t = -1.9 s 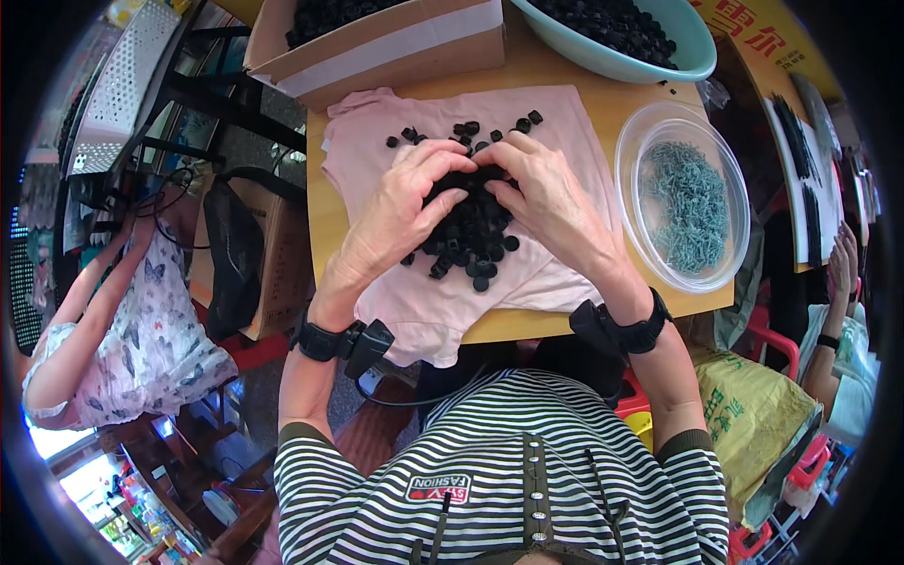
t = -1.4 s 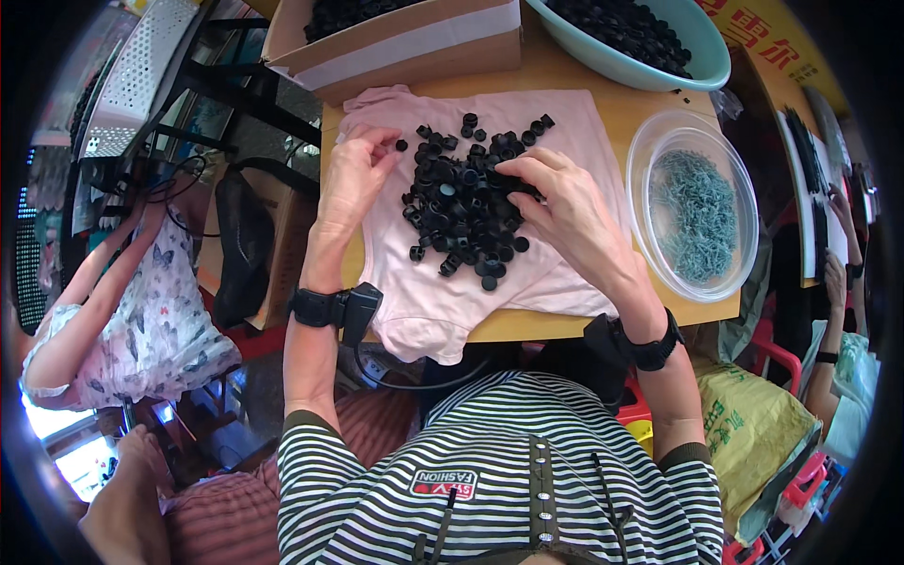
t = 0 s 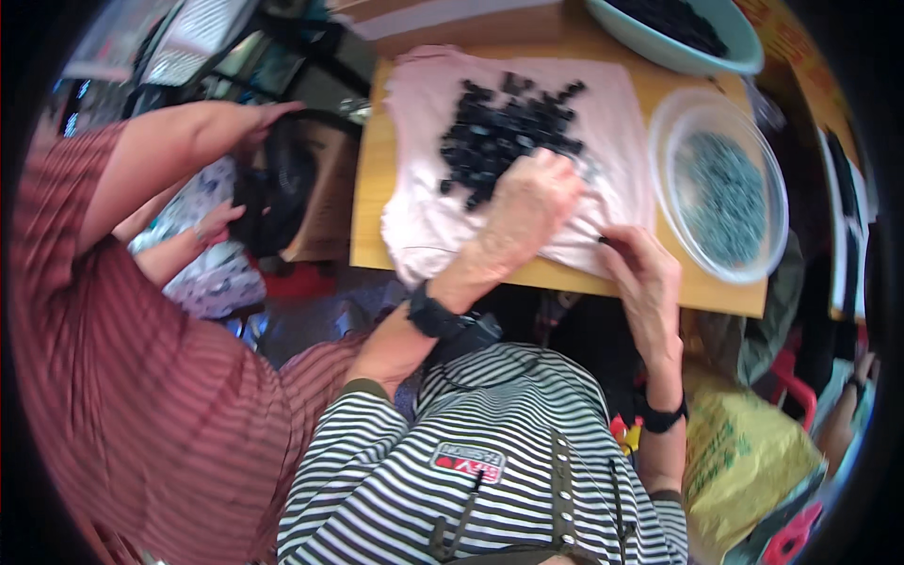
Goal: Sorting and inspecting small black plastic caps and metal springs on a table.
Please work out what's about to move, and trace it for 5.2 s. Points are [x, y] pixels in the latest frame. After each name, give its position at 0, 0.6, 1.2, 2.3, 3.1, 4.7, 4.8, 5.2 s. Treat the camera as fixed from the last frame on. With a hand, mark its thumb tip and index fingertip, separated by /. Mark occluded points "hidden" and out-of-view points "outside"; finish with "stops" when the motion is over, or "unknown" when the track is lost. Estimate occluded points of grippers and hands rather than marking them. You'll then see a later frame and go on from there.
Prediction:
small black plastic insert: [603, 240] [594, 224] [598, 211] [579, 223] [594, 221] [621, 215] [622, 215] [614, 209]
round black plastic cap: hidden hidden hidden hidden hidden [591, 215] [592, 213] [582, 199]
small metal spring: hidden hidden [578, 204] [571, 218] [594, 215] [610, 211] [612, 211] [601, 207]
left hand: [574, 201]/[571, 194] [589, 197]/[584, 187] [556, 212]/[557, 195] [557, 234]/[561, 220] [562, 151]/[561, 136] [584, 231]/[589, 199] [585, 231]/[590, 198] [573, 215]/[575, 181]
right hand: [607, 252]/[609, 237] [599, 234]/[597, 218] [610, 224]/[592, 199] [597, 230]/[577, 219] [598, 228]/[597, 215] [636, 228]/[623, 202] [637, 228]/[623, 202] [624, 225]/[619, 199]

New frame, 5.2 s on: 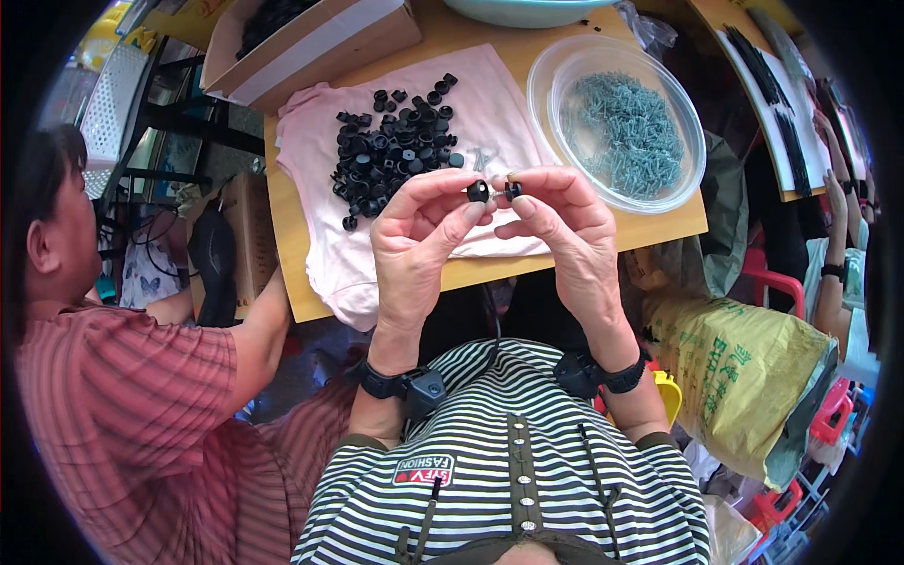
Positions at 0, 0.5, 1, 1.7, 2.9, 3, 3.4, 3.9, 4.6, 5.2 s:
round black plastic cap: [477, 191] [461, 192] [474, 193] [485, 198] [487, 196] [484, 196] [491, 197] [496, 197] [492, 196] hidden
left hand: [474, 210]/[466, 176] [449, 203]/[452, 172] [463, 208]/[459, 173] [476, 215]/[472, 181] [476, 213]/[472, 181] [473, 214]/[470, 181] [479, 216]/[477, 185] [487, 217]/[486, 189] [492, 217]/[482, 198] [359, 176]/[358, 157]
right hand: [527, 201]/[516, 178] [507, 205]/[509, 179] [506, 212]/[509, 179] [509, 217]/[510, 185] [512, 216]/[515, 184] [509, 217]/[515, 186] [512, 217]/[519, 189] [518, 216]/[517, 184] [501, 212]/[503, 182] outside

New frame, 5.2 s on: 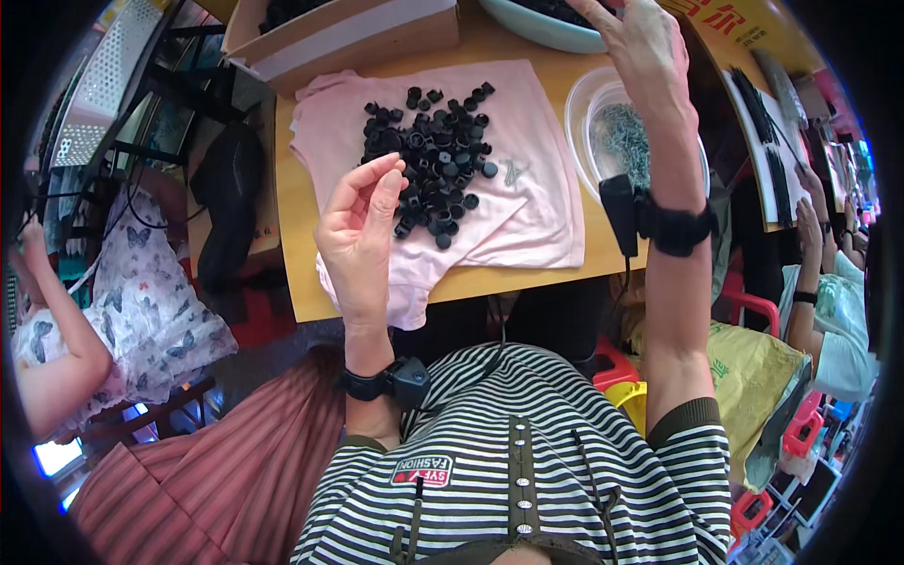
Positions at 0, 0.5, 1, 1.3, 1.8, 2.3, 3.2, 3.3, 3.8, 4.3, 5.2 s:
small black plastic insert: [484, 148] [484, 148] [498, 149] [533, 199] [524, 215] [525, 206] [531, 225] [534, 218] [543, 207] [583, 216] [549, 222]
round black plastic cap: [489, 169] [489, 169] [489, 169] [489, 169] [489, 169] [489, 169] [489, 169] [489, 169] [489, 169] [489, 176] [494, 230]
small metal spring: hidden hidden hidden hidden hidden [505, 199] [523, 217] [526, 220] [529, 208] [570, 217] [534, 220]
left hand: [396, 179]/[394, 158] [429, 204]/[429, 190] [469, 182]/[467, 174] [487, 168]/[486, 158] [489, 170]/[487, 161] [493, 205]/[492, 196] [516, 237]/[521, 224] [513, 229]/[516, 219] [499, 205]/[503, 176] [484, 189]/[486, 168] [488, 248]/[483, 212]
right hand: [588, 16]/outside [499, 167]/[501, 154] [501, 160]/[508, 147] [530, 209]/[538, 195] [528, 227]/[525, 211] [538, 208]/[518, 198] [537, 226]/[522, 218] [542, 224]/[527, 213] [549, 219]/[534, 206] [578, 231]/[582, 210] [564, 234]/[541, 203]

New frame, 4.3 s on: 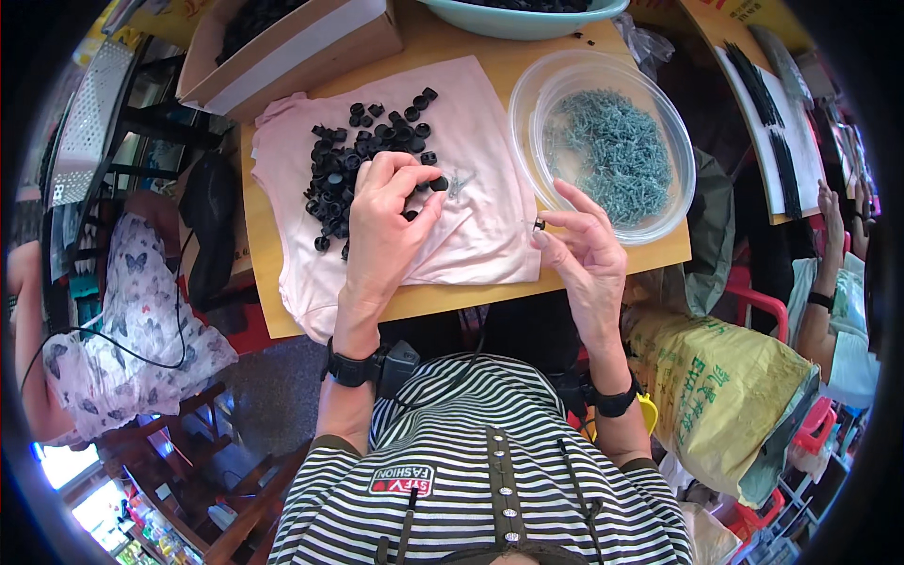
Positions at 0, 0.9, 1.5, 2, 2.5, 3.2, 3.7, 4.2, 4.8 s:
small black plastic insert: [540, 225] [471, 242] [449, 246] [451, 241] [458, 241] [469, 241] [470, 232] [412, 203] [408, 222]
round black plastic cap: [439, 184] [413, 256] [421, 239] [436, 235] [451, 241] [461, 241] [465, 233] [411, 205] [406, 221]
small metal spring: [531, 223] [462, 240] [436, 245] hidden hidden hidden hidden hidden hidden
left hand: [436, 198]/[434, 176] [411, 275]/[400, 237] [402, 254]/[410, 213] [424, 254]/[417, 212] [444, 261]/[434, 222] [457, 264]/[445, 235] [456, 251]/[451, 230] [399, 225]/[395, 199] [386, 234]/[396, 214]
right hand: [541, 239]/[544, 214] [494, 256]/[472, 219] [462, 261]/[459, 222] [463, 256]/[462, 224] [481, 258]/[468, 225] [474, 262]/[476, 227] [477, 246]/[477, 221] [431, 229]/[418, 187] [423, 238]/[410, 200]

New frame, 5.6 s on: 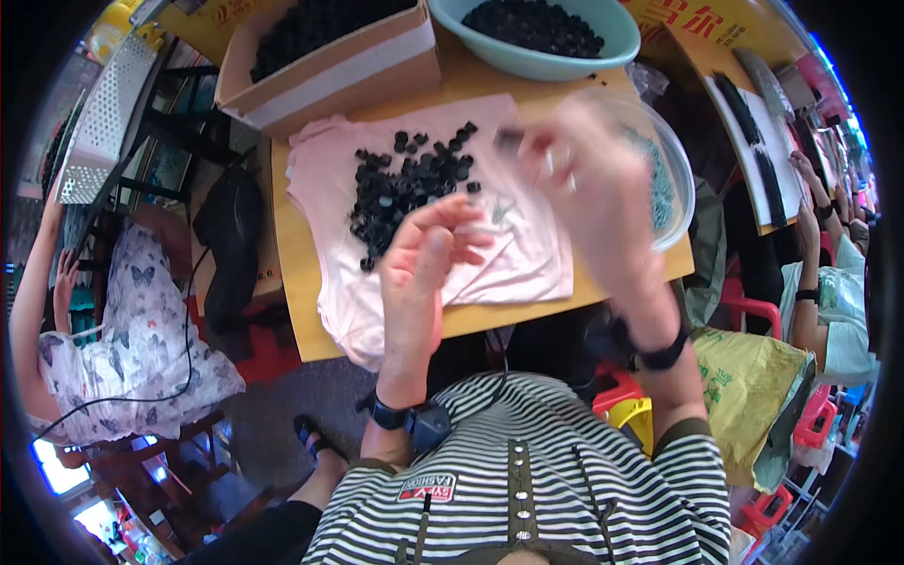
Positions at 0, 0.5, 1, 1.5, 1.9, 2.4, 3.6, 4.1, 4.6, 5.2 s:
small black plastic insert: [467, 206] [467, 206] [481, 216] [530, 249] hidden hidden [541, 256] [531, 266] stops
round black plastic cap: hidden [456, 238] [461, 240] [495, 242] [481, 228] hidden [485, 229] [485, 229] [485, 229] [512, 255]
left hand: [440, 227]/[458, 201] [390, 230]/[399, 220] [471, 245]/[465, 221] [498, 255]/[502, 231] [482, 221]/[481, 211] [484, 211]/[481, 205] [522, 274]/[518, 251] [513, 279]/[519, 266] [479, 254]/[470, 218] [511, 269]/[508, 242]
right hand: [520, 158]/[522, 129] [499, 189]/[502, 181] [485, 229]/[488, 203] [531, 260]/[531, 244] [538, 266]/[531, 246] [531, 268]/[527, 253] [559, 262]/[536, 247] [547, 272]/[526, 262] [548, 267]/[537, 252] [533, 278]/[526, 259]

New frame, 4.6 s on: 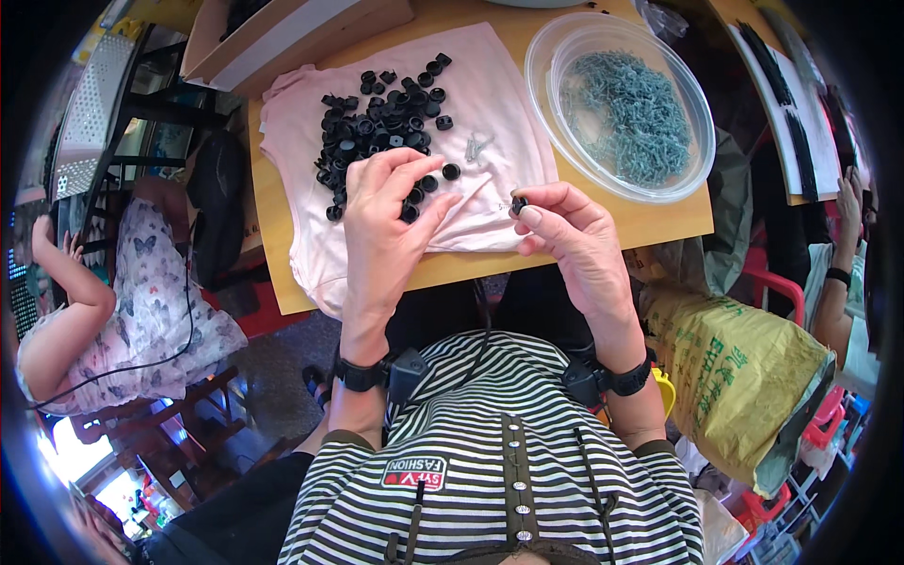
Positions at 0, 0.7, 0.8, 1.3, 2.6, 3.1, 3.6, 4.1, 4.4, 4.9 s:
small black plastic insert: [518, 205] [503, 208] [522, 204] [526, 196] [497, 201] [496, 202] [496, 191] [484, 195] [480, 108] hidden
round black plastic cap: [451, 171] [480, 201] [482, 204] [481, 212] [478, 198] [487, 203] [486, 196] [475, 197] [471, 108] hidden
small metal spring: [514, 196] [490, 210] [507, 205] [516, 198] [490, 199] hidden hidden hidden hidden hidden
left hand: [452, 201]/[438, 161] [482, 218]/[477, 186] [482, 225]/[477, 190] [475, 228]/[469, 190] [472, 221]/[468, 185] [474, 225]/[477, 192] [480, 218]/[475, 185] [472, 215]/[464, 191] [435, 180]/[427, 148] [388, 180]/[394, 167]
right hand: [528, 216]/[518, 199] [502, 228]/[495, 205] [532, 215]/[516, 192] [548, 202]/[520, 185] [513, 226]/[512, 191] [516, 223]/[509, 190] [507, 217]/[509, 184] [490, 210]/[489, 184] [492, 117]/[495, 87] [460, 83]/[488, 79]

